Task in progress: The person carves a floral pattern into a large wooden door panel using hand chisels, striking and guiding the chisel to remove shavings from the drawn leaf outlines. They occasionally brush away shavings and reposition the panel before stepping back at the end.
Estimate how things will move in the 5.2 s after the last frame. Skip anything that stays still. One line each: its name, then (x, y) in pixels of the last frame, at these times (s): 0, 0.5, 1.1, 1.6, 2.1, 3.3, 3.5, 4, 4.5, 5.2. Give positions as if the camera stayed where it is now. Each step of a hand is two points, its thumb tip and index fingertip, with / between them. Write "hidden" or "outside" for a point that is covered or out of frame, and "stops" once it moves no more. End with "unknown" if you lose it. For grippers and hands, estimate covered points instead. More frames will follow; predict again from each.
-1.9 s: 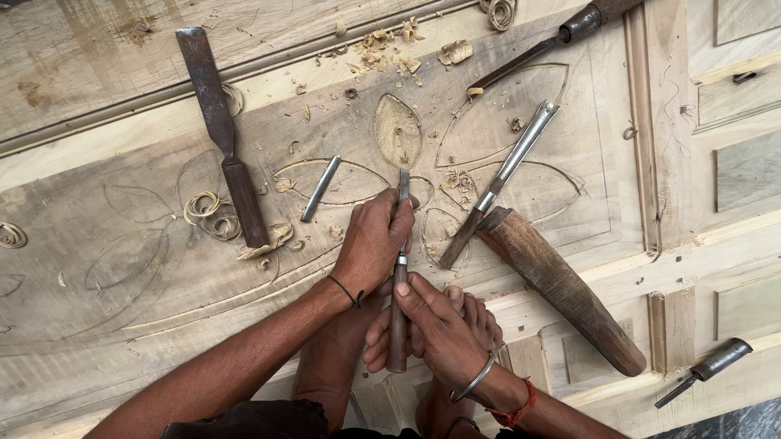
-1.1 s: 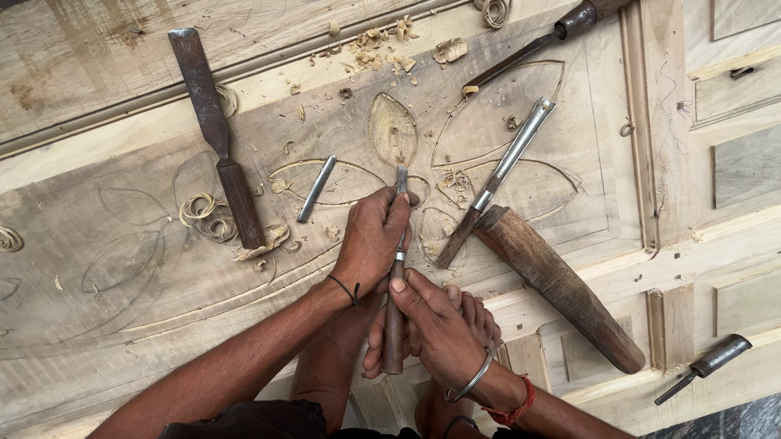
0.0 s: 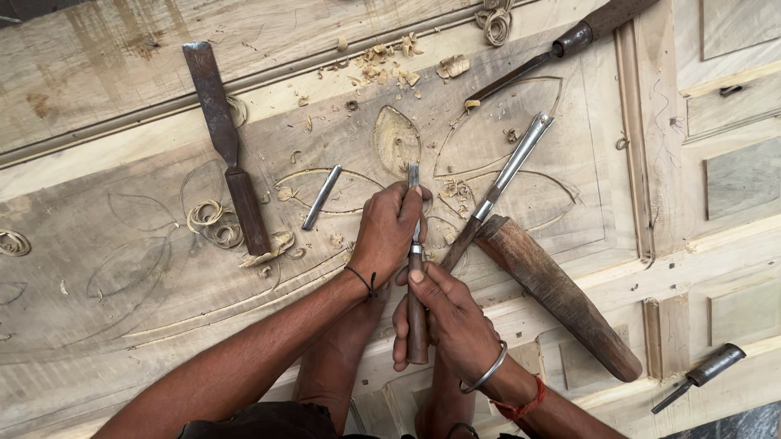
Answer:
narrow chisel with dark wooden handle: (416, 252) (426, 251) (437, 246) (439, 242) (445, 239) (426, 255) (428, 251) (433, 240) (437, 244) (445, 238)
left hand: (416, 188)/(427, 200) (422, 181)/(431, 200) (428, 179)/(432, 199) (433, 174)/(435, 196) (435, 172)/(441, 191) (426, 186)/(425, 210) (427, 183)/(426, 210) (432, 172)/(432, 201) (432, 175)/(429, 203) (436, 168)/(438, 198)
right hand: (419, 273)/(397, 287) (432, 267)/(407, 280) (445, 262)/(417, 272) (450, 259)/(420, 268) (459, 254)/(430, 262) (437, 272)/(404, 280) (440, 268)/(407, 279) (445, 260)/(412, 266) (448, 262)/(416, 269) (461, 253)/(430, 260)

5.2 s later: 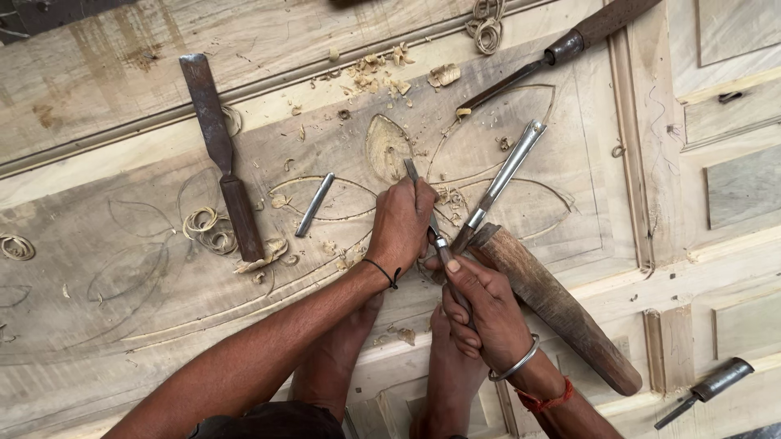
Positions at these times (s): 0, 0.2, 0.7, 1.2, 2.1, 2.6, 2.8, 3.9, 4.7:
narrow chisel with dark wooden handle: (441, 245) (446, 244) (446, 235) (448, 230) (428, 254) (429, 255) (431, 249) (439, 245) (446, 233)
left hand: (431, 175)/(435, 206) (431, 173)/(435, 202) (429, 169)/(439, 197) (433, 168)/(442, 191) (424, 183)/(431, 212) (424, 181)/(432, 211) (425, 177)/(433, 207) (429, 169)/(439, 201) (432, 164)/(444, 197)
right hand: (456, 261)/(426, 267) (460, 256)/(431, 267) (463, 252)/(432, 261) (464, 247)/(434, 254) (431, 273)/(409, 278) (432, 273)/(411, 277) (434, 268)/(413, 274) (447, 261)/(420, 268) (462, 251)/(434, 259)

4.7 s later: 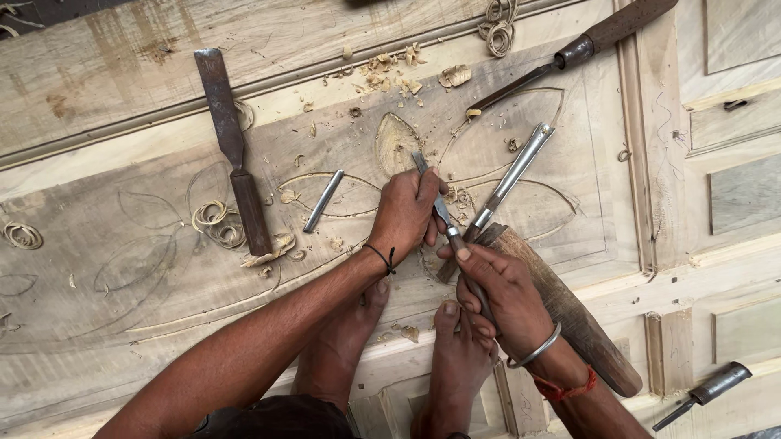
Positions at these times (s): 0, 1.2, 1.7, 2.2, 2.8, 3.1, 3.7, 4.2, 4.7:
narrow chisel with dark wooden handle: (451, 233) (522, 180) (489, 169) outside (340, 10) (383, 54) (392, 70) (392, 73) (383, 48)
left hand: (439, 164)/(450, 197) (427, 224)/(431, 196) (419, 226)/(432, 205) (392, 125)/(394, 102) (307, 92)/(318, 70) (364, 12)/(368, 4) (370, 41)/(371, 35) (373, 34)/(370, 23) (393, 28)/(393, 28)
right hand: (467, 251)/(438, 258) (547, 208)/(496, 198) (497, 197)/(466, 191) (461, 57)/(465, 22) (394, 252)/(413, 245) (396, 261)/(420, 257) (399, 271)/(426, 269) stops

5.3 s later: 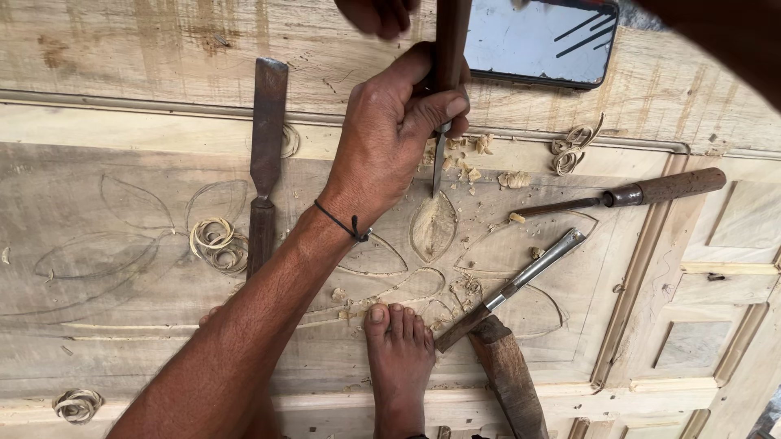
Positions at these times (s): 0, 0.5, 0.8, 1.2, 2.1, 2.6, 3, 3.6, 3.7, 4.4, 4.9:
narrow chisel with dark wooden handle: (444, 122) (433, 118) (435, 120) (429, 119) (437, 132) (435, 125) stops
left hand: (466, 97)/(463, 87) (446, 91)/(448, 76) (450, 96)/(451, 78) (445, 91)/(446, 74) (455, 110)/(453, 91) (451, 99)/(449, 83) (444, 95)/(445, 81) (446, 98)/(447, 88) (450, 97)/(450, 85) (440, 94)/(442, 82) (445, 95)/(444, 81)
right hand: (376, 307)/(394, 304) (376, 308)/(396, 306) (377, 312)/(392, 313) (375, 312)/(390, 313) (376, 314)/(390, 315) (374, 315)/(388, 318) (371, 314)/(390, 312) (373, 314)/(394, 308) (375, 314)/(394, 312) (374, 312)/(391, 311) (372, 315)/(387, 319)

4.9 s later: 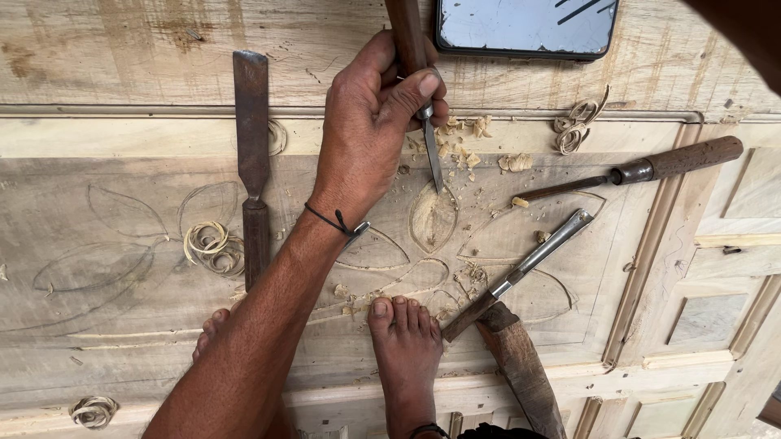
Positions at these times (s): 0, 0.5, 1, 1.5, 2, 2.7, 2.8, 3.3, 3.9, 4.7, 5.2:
narrow chisel with dark wooden handle: (425, 110) (434, 114) (439, 115) (446, 120) (448, 117) (452, 119) (452, 119) (469, 124) (479, 121) (483, 128) (497, 138)
left hand: (437, 77)/(435, 61) (444, 82)/(444, 66) (451, 83)/(452, 70) (463, 86)/(463, 73) (466, 87)/(463, 67) (468, 86)/(471, 73) (471, 87)/(473, 74) (494, 89)/(493, 81) (508, 88)/(509, 73) (509, 96)/(511, 81) (530, 113)/(532, 93)

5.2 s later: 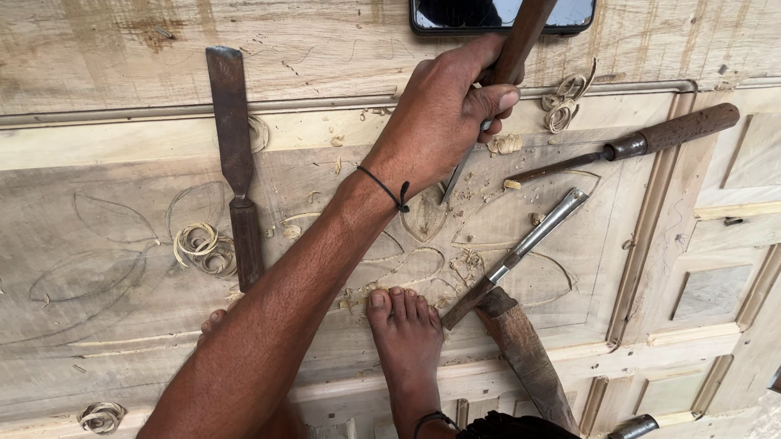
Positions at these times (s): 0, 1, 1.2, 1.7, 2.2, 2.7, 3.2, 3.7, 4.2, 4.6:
narrow chisel with dark wooden handle: (486, 121) (481, 107) (483, 108) (489, 119) (493, 117) (496, 123) (501, 119) (498, 124) (438, 85) (406, 81)
left hand: (517, 93)/(518, 72) (517, 72)/(518, 51) (517, 71)/(518, 49) (522, 89)/(528, 65) (525, 89)/(531, 62) (530, 97)/(532, 76) (536, 96)/(538, 72) (536, 102)/(536, 85) (467, 36)/(465, 20) (420, 40)/(413, 5)

